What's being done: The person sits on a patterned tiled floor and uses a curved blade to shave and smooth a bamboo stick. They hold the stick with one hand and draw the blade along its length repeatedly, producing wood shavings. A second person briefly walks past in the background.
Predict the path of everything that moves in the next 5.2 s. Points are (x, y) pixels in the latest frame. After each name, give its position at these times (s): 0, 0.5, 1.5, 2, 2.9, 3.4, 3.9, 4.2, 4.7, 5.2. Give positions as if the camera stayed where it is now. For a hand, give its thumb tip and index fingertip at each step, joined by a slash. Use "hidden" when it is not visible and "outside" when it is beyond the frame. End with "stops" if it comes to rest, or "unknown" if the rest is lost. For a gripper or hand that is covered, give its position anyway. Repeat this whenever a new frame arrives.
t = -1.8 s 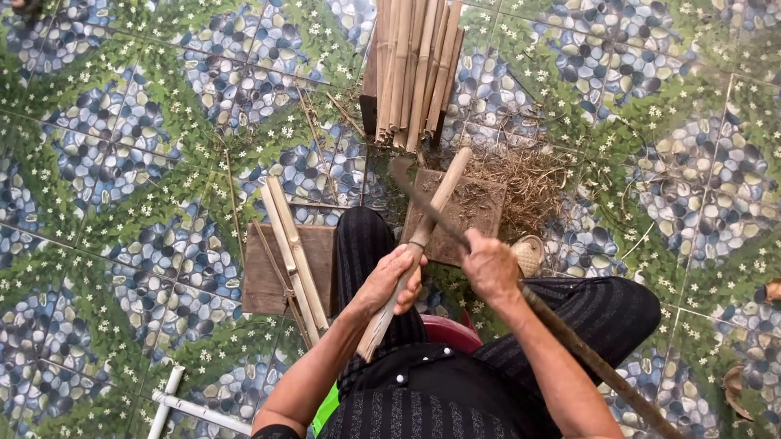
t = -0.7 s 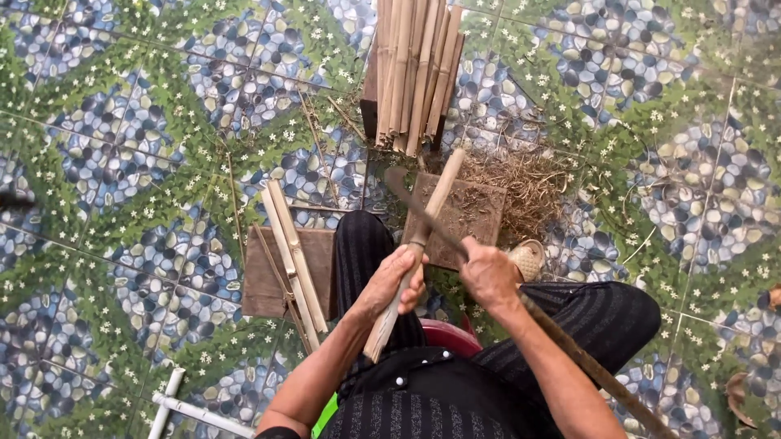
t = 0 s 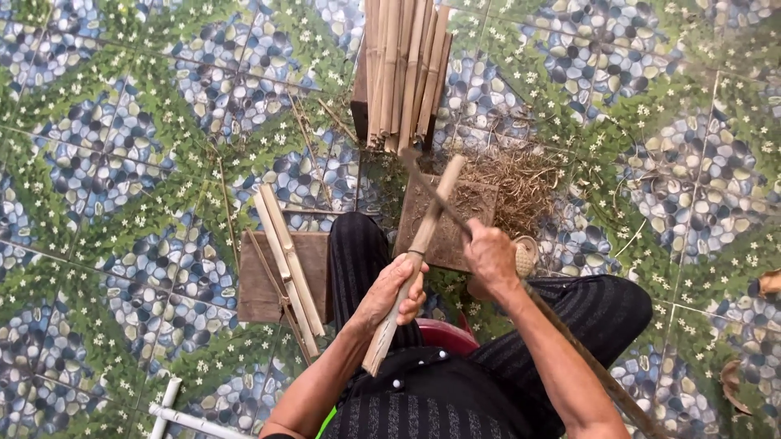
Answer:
long-handled curved blade: (465, 228) (443, 252) (503, 190) (456, 228) (449, 243) (491, 205) (488, 199) (504, 192) (473, 215) (469, 217)
left hand: (413, 262)/(428, 267) (407, 250)/(417, 256) (398, 277)/(414, 281) (415, 264)/(427, 273) (408, 254)/(422, 258) (410, 257)/(420, 261) (414, 278)/(423, 284) (397, 275)/(408, 284) (407, 270)/(420, 283) (404, 256)/(417, 262)
right hand: (460, 233)/(465, 241) (439, 265)/(449, 261) (497, 194)/(502, 202) (449, 238)/(459, 241) (441, 255)/(453, 252) (485, 210)/(489, 218) (482, 208)/(488, 214) (499, 201)/(503, 207) (468, 219)/(477, 229) (467, 222)/(473, 234)

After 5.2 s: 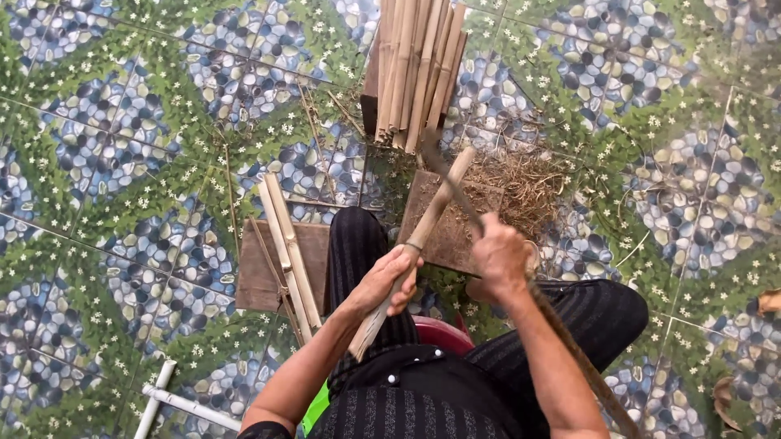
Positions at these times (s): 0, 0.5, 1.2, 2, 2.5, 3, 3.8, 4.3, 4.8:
split bamboo stick: (412, 250) (417, 268) (421, 259) (418, 257) (416, 266) (410, 268) (411, 256) (419, 249) (412, 245)
long-handled curved blade: (475, 219) (520, 190) (494, 215) (473, 227) (486, 218) (496, 213) (521, 203) (490, 217) (459, 233)
left hand: (408, 255)/(420, 261) (406, 278)/(415, 288) (414, 265)/(427, 273) (412, 260)/(425, 270) (410, 270)/(424, 278) (403, 275)/(414, 282) (409, 267)/(416, 259) (414, 263)/(416, 251) (409, 262)/(415, 253)
right hand: (472, 224)/(477, 237) (518, 194)/(520, 202) (485, 225)/(494, 228) (467, 239)/(476, 241) (481, 221)/(485, 234) (491, 217)/(495, 229) (517, 214)/(503, 224) (492, 218)/(471, 235) (459, 240)/(452, 239)

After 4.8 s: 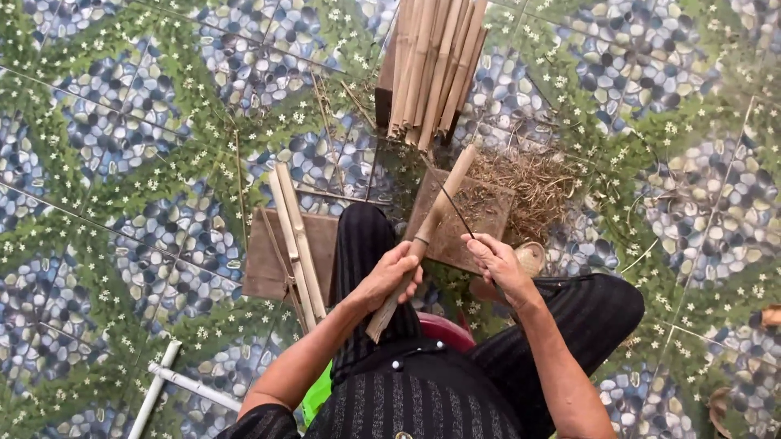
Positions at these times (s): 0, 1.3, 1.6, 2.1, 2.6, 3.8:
split bamboo stick: (421, 243) (407, 225) (410, 227) (416, 213) (418, 213) (415, 235)
long-handled curved blade: (470, 233) (437, 247) (457, 226) (438, 242) (439, 233) (465, 206)
left hand: (418, 259)/(424, 250) (403, 242)/(407, 237) (399, 246)/(404, 252) (407, 233)/(399, 231) (406, 238)/(399, 240) (408, 252)/(399, 258)
right hand: (470, 241)/(462, 238) (434, 262)/(438, 233) (458, 236)/(457, 223) (435, 253)/(441, 235) (437, 243)/(441, 228) (465, 216)/(468, 209)

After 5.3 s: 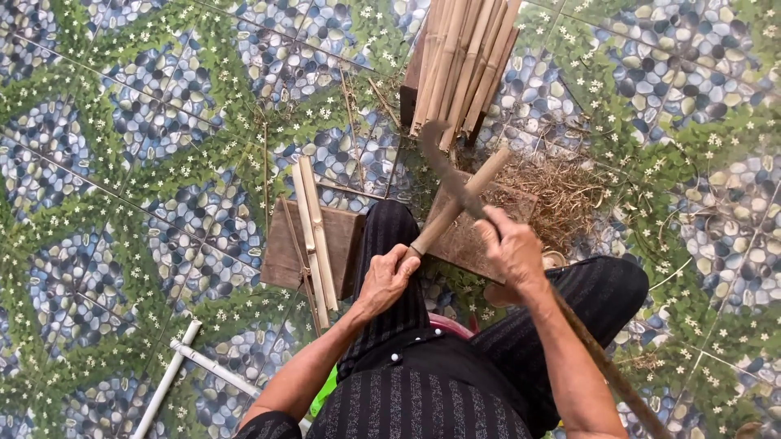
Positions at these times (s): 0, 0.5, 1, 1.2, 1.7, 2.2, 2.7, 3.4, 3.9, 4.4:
split bamboo stick: (427, 240) (425, 231) (432, 228) (426, 255) (442, 214) (442, 210) (432, 247) (429, 253) (436, 223) (442, 217)
long-handled curved blade: (477, 211) (522, 184) (473, 214) (523, 170) (462, 239) (458, 238) (534, 176) (536, 175) (480, 214) (477, 220)
left hand: (415, 258)/(406, 266) (413, 254)/(406, 259) (423, 249)/(414, 253) (418, 274)/(407, 277) (432, 238)/(422, 237) (432, 233)/(423, 229) (428, 264)/(418, 268) (421, 271)/(409, 273) (430, 241)/(419, 242) (434, 239)/(424, 236)
right hand: (478, 223)/(481, 212) (521, 201)/(519, 191) (470, 227)/(476, 212) (519, 182)/(521, 178) (460, 252)/(465, 231) (456, 252)/(465, 229) (533, 184)/(539, 177) (534, 178)/(536, 174) (476, 228)/(484, 210) (473, 234)/(481, 215)

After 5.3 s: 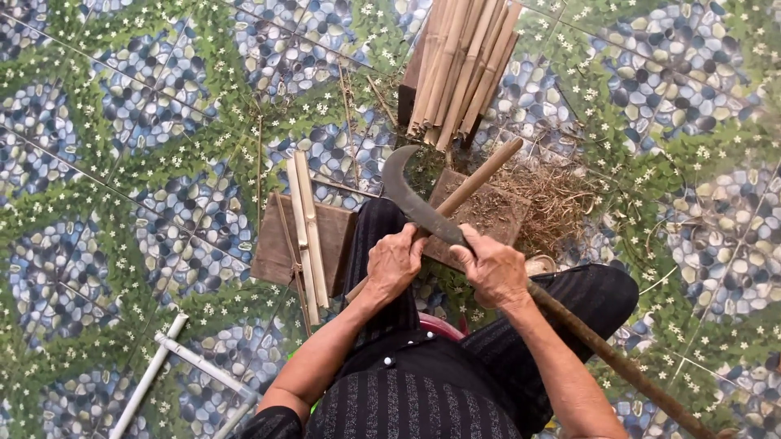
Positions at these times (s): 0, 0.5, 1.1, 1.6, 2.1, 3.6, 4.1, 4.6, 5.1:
split bamboo stick: (433, 219) (418, 244) (427, 252) (441, 213) (434, 223) (435, 221) (418, 252) (422, 260) (421, 241)
long-handled curved blade: (456, 237) (539, 182) (528, 181) (465, 230) (502, 207) (465, 240) (522, 186) (521, 184) (481, 216)
left hand: (424, 240)/(415, 236) (411, 264)/(399, 266) (423, 266)/(410, 268) (432, 234)/(422, 232) (427, 240)/(416, 239) (427, 245)/(420, 245) (411, 270)/(402, 274) (413, 279)/(403, 287) (416, 259)/(407, 269)
right hand: (451, 247)/(460, 226) (539, 192)/(544, 187) (527, 189)/(531, 185) (465, 243)/(473, 226) (500, 217)/(509, 202) (467, 254)/(471, 232) (520, 197)/(526, 188) (516, 194)/(520, 186) (474, 228)/(481, 213)

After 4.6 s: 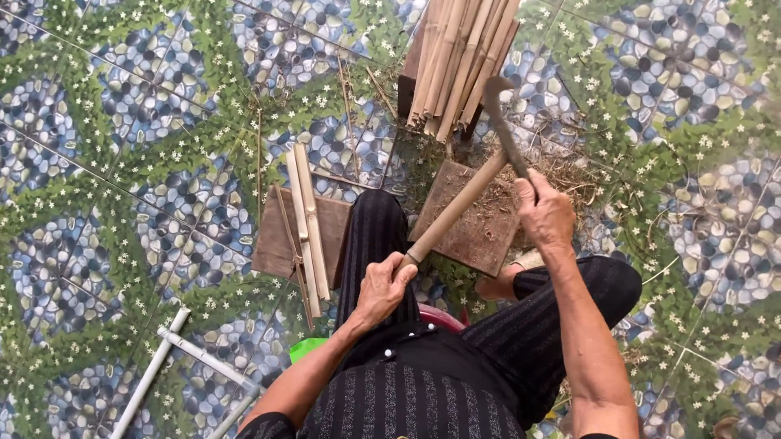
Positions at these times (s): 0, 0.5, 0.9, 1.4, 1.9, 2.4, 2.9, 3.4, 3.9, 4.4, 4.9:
split bamboo stick: (422, 249) (421, 230) (425, 222) (411, 236) (424, 245) (426, 229) (415, 236) (424, 225) (425, 229) (431, 223) (429, 236)
long-handled curved blade: (521, 171) (481, 204) (477, 210) (535, 172) (503, 191) (453, 238) (573, 160) (457, 228) (449, 239) (462, 228) (538, 187)
left hand: (413, 267)/(403, 276) (416, 248)/(407, 258) (425, 234)/(420, 255) (406, 253)/(406, 267) (417, 257)/(419, 270) (422, 234)/(426, 232) (416, 252)/(428, 237) (423, 238)/(431, 237) (426, 245)/(427, 234) (431, 242)/(437, 235) (428, 252)/(430, 256)
right hand: (515, 181)/(521, 173) (474, 216)/(481, 201) (475, 223)/(481, 204) (535, 182)/(539, 176) (499, 202)/(503, 189) (450, 249)/(456, 228) (575, 163)/(559, 169) (459, 239)/(461, 222) (450, 251)/(455, 232) (461, 240)/(469, 219) (537, 192)/(543, 182)

